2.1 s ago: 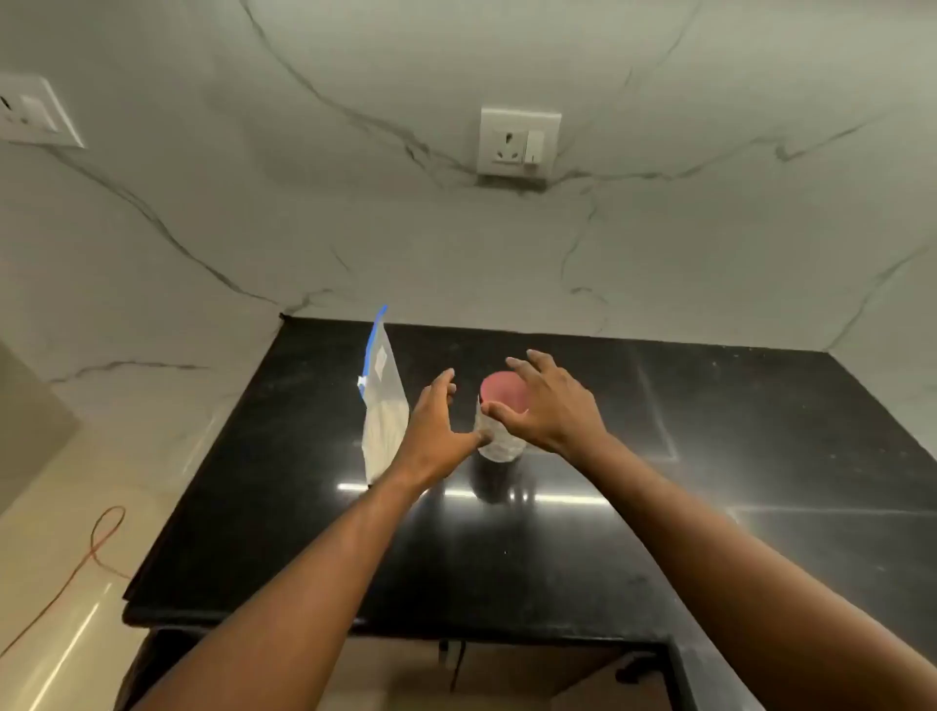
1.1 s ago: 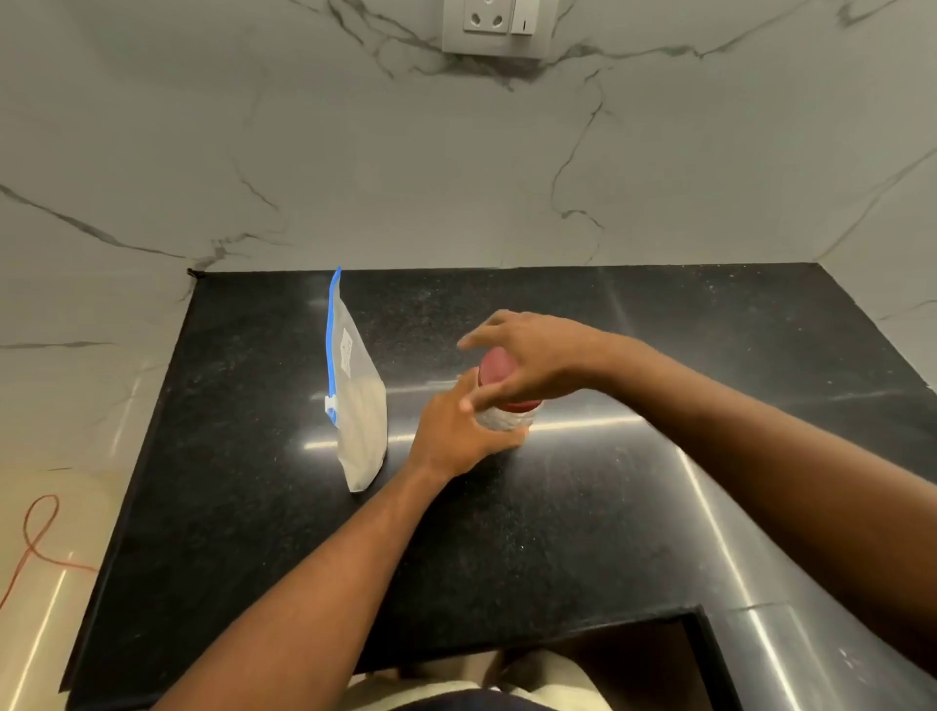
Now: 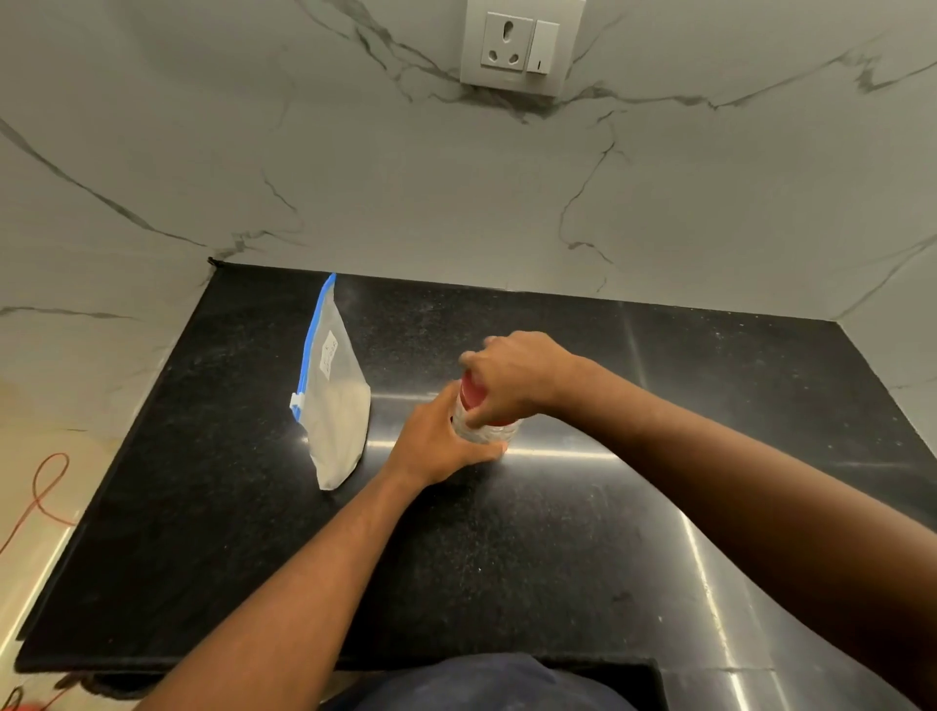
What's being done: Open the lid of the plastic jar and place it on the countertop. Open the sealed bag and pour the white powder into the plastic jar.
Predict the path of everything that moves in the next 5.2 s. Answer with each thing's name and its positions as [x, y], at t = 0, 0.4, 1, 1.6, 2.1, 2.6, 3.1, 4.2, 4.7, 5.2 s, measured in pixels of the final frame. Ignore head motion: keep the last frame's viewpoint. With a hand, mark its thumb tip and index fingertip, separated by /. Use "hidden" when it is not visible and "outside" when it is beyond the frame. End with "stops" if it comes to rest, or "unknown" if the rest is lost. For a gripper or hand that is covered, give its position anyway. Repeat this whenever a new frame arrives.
red plastic jar lid: [476, 391] [506, 410] [576, 373] [558, 409] stops
left hand: [507, 448]/[483, 389] [517, 453]/[495, 391] [520, 454]/[490, 395] [506, 432]/[467, 361] [322, 429]/[290, 439] [298, 416]/[279, 400] [287, 419]/[277, 411] [296, 353]/[305, 355] [305, 364]/[314, 376] [256, 354]/[252, 377]
right hand: [463, 421]/[467, 372] [526, 437]/[468, 412] [549, 375]/[586, 375] [555, 377]/[580, 342] [342, 409]/[311, 366] [300, 381]/[272, 374] [326, 363]/[276, 351] [309, 342]/[310, 347] [323, 353]/[321, 366] [368, 352]/[361, 374]

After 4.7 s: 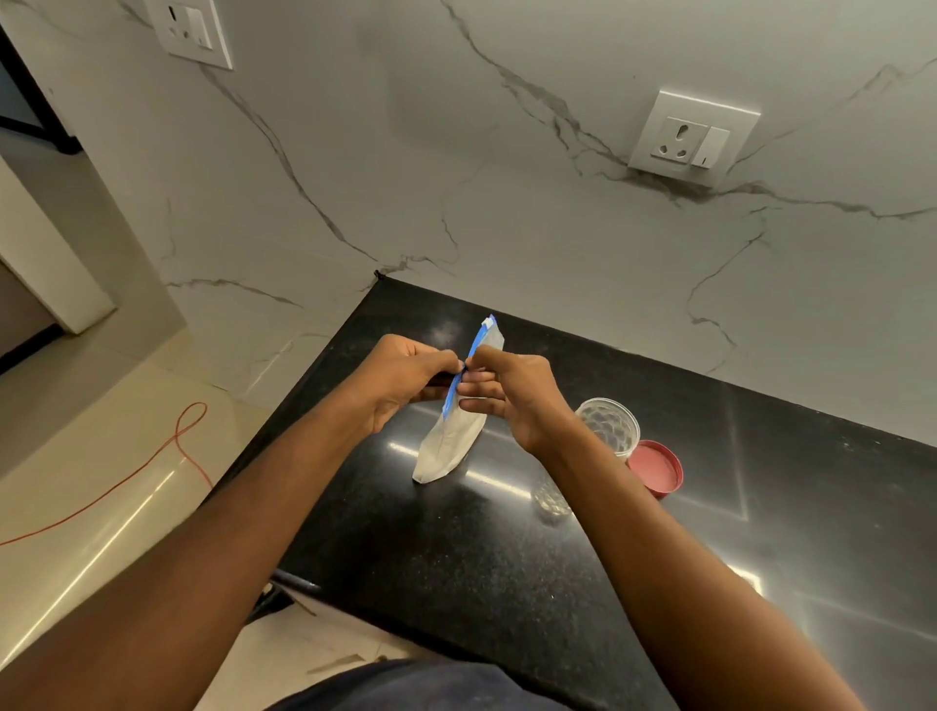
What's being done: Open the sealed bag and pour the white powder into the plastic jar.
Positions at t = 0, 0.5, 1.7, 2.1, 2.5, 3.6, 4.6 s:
clear zip bag with blue seal: [457, 410] [455, 402] [510, 335] [611, 324] [687, 366] [711, 413] [706, 413]
left hand: [455, 363]/[458, 375] [417, 347]/[410, 364] [556, 273]/[559, 258] [692, 233]/[692, 223] [809, 286]/[811, 277] [671, 353]/[668, 344] [648, 362]/[652, 352]
right hand: [470, 358]/[465, 368] [508, 365]/[498, 381] [585, 341]/[585, 336] [683, 358]/[658, 365] [750, 433]/[743, 427] [868, 415]/[894, 424] [843, 408]/[885, 390]

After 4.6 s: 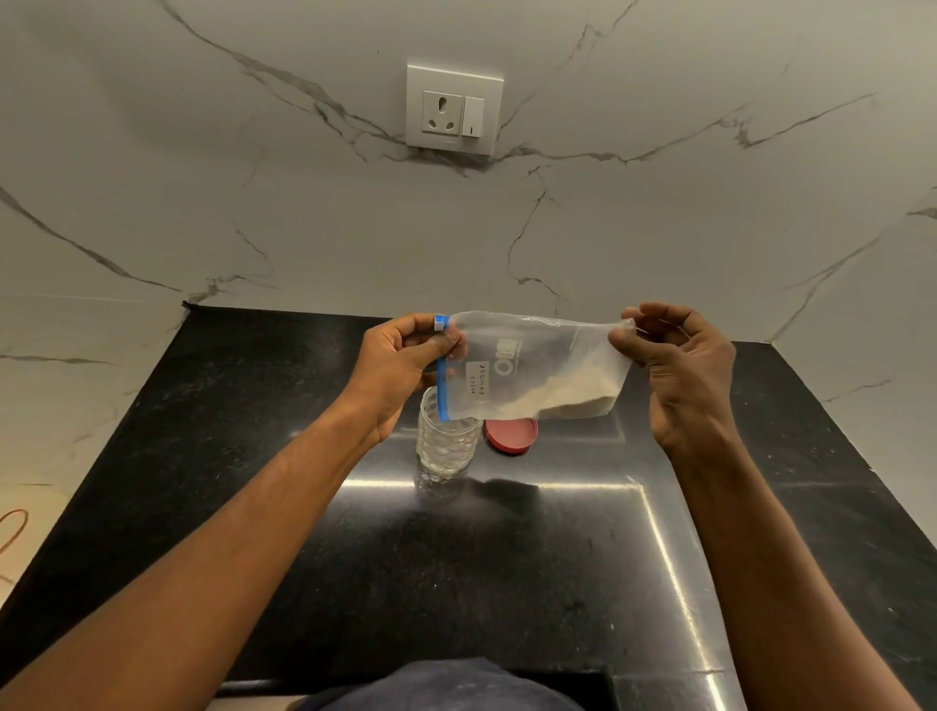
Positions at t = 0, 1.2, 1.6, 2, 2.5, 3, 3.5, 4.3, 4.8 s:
clear zip bag with blue seal: [530, 367] [513, 356] [520, 353] [521, 353] [507, 358] [510, 363] [503, 367] [498, 353] [501, 342]
left hand: [452, 335]/[456, 324] [435, 350]/[432, 337] [436, 352]/[433, 339] [439, 351]/[436, 337] [453, 368]/[425, 333] [554, 319]/[551, 305] [552, 319]/[557, 320] [428, 378]/[416, 334] [423, 384]/[413, 331]
right hand: [616, 334]/[641, 311] [574, 294]/[589, 284] [576, 290]/[591, 278] [580, 288]/[599, 273] [564, 293]/[583, 273] [570, 307]/[583, 273] [569, 350]/[566, 343] [578, 324]/[571, 327] [565, 306]/[560, 304]

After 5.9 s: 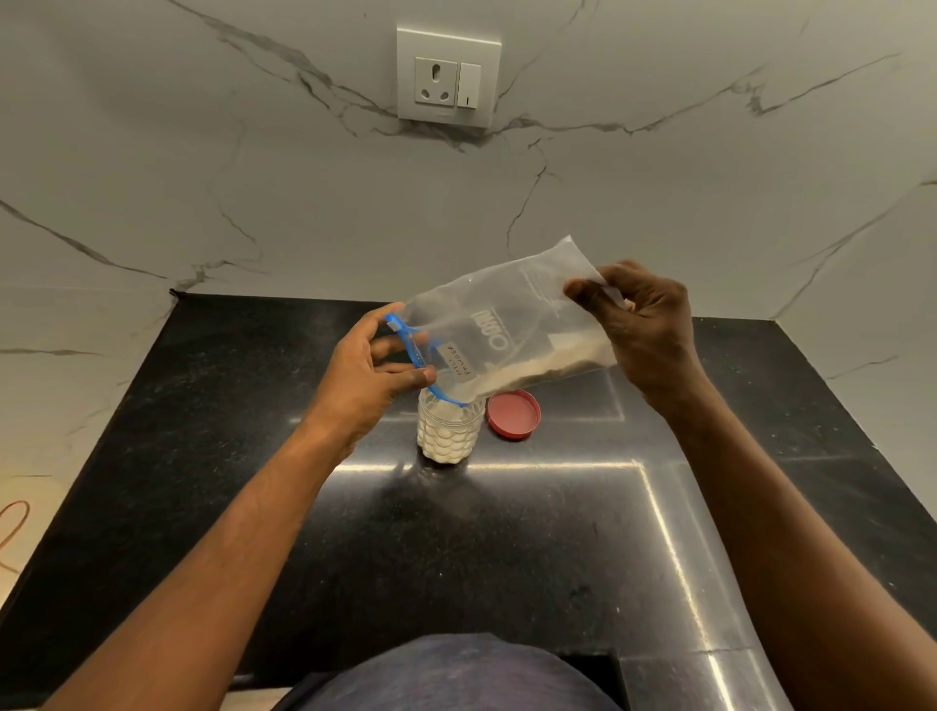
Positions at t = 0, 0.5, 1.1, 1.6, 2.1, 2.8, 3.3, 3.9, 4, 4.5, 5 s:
clear zip bag with blue seal: [507, 323] [505, 342] [499, 334] [488, 336] [491, 362] [486, 330] [486, 331] [478, 333] [475, 328] [483, 334] [460, 347]
left hand: [428, 374]/[408, 313] [428, 381]/[409, 320] [427, 382]/[408, 323] [429, 384]/[413, 330] [421, 371]/[417, 358] [420, 377]/[409, 351] [419, 381]/[410, 358] [411, 382]/[403, 362] stops
right hand: [570, 285]/[572, 289] [566, 298]/[575, 296] [567, 286]/[552, 289] [553, 283]/[537, 278] [558, 353]/[559, 343] [557, 303]/[559, 316] [551, 306]/[556, 303] [568, 344]/[578, 339] [567, 342]/[571, 336] [531, 358]/[547, 326] [498, 374]/[503, 347]

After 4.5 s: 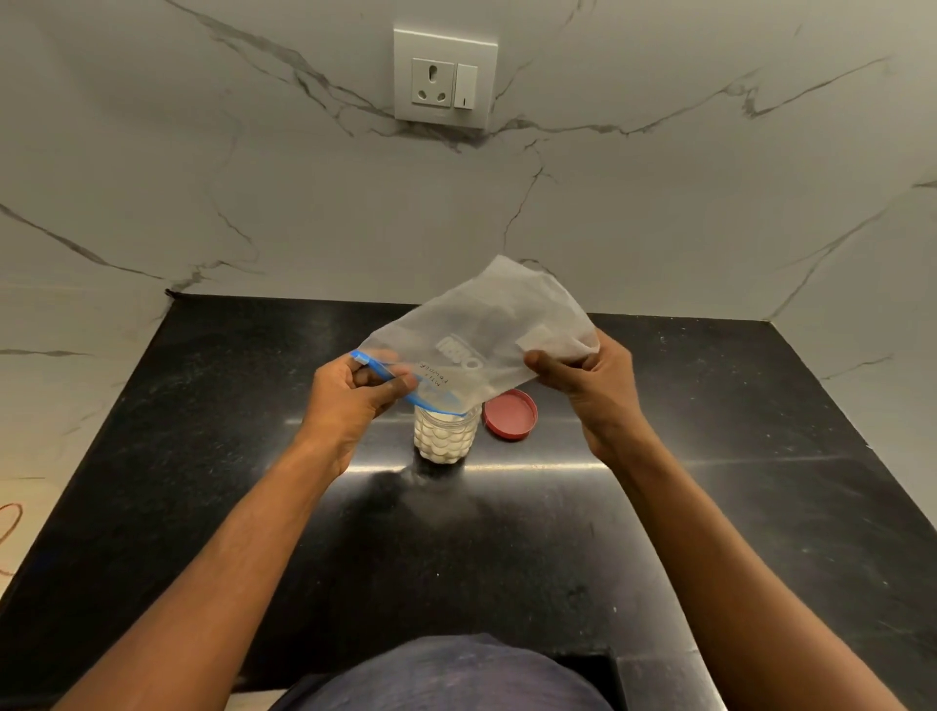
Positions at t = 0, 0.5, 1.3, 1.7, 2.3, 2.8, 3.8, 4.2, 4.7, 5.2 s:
clear zip bag with blue seal: [480, 334] [458, 348] [471, 328] [469, 339] [475, 338] [472, 336] [475, 332] [518, 284] [454, 257] [344, 357]
left hand: [410, 382]/[399, 359] [407, 379]/[395, 359] [411, 378]/[401, 360] [408, 375]/[396, 359] [411, 379]/[395, 360] [419, 381]/[408, 359] [410, 376]/[396, 354] [410, 313]/[407, 308] [390, 219]/[382, 215] [355, 290]/[342, 249]
right hand: [528, 359]/[544, 326] [495, 374]/[500, 348] [505, 357]/[507, 344] [507, 356]/[510, 333] [536, 346]/[569, 295] [534, 288]/[532, 295] [554, 335]/[552, 326] [584, 318]/[577, 320] [512, 353]/[540, 324] [416, 260]/[406, 247]

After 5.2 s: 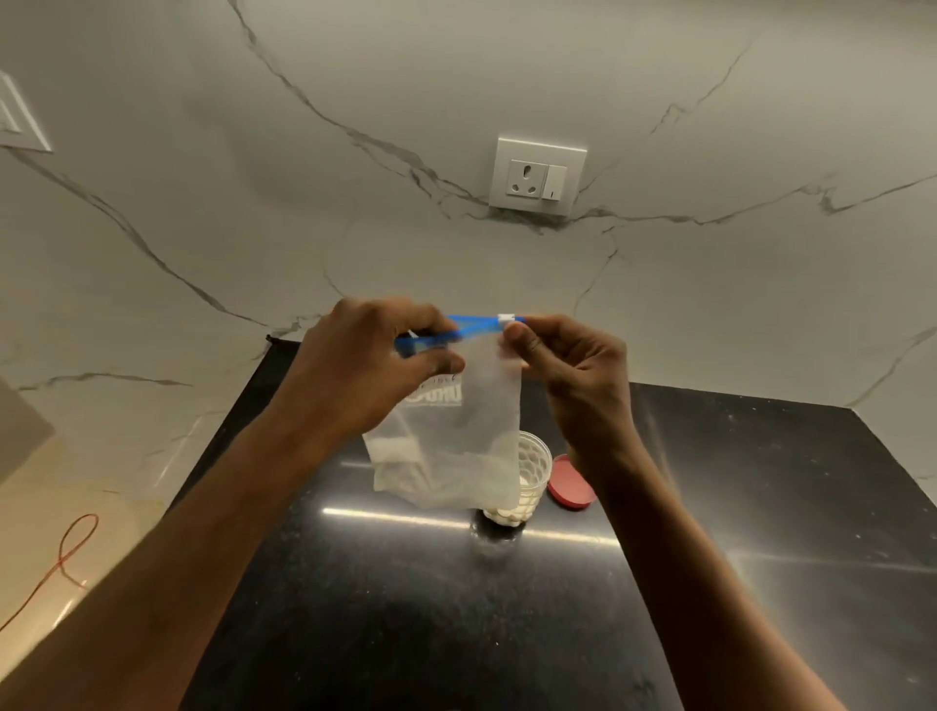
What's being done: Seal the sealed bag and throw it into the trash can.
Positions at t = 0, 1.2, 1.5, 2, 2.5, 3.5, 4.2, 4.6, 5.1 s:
clear zip bag with blue seal: [447, 418] [452, 401] [433, 411] [449, 404] [447, 405] [394, 464] [80, 614] outside [122, 710]
left hand: [465, 361]/[456, 325] [411, 384]/[415, 347] [396, 399]/[405, 371] [365, 433]/[399, 378] [417, 394]/[421, 383] [405, 445]/[432, 450] outside/[15, 601] outside outside
right hand: [516, 336]/[509, 325] [551, 304]/[534, 310] [473, 412]/[473, 381] [517, 425]/[506, 411] [488, 416]/[473, 389] [423, 526]/[389, 459] [111, 638]/[112, 631] outside outside

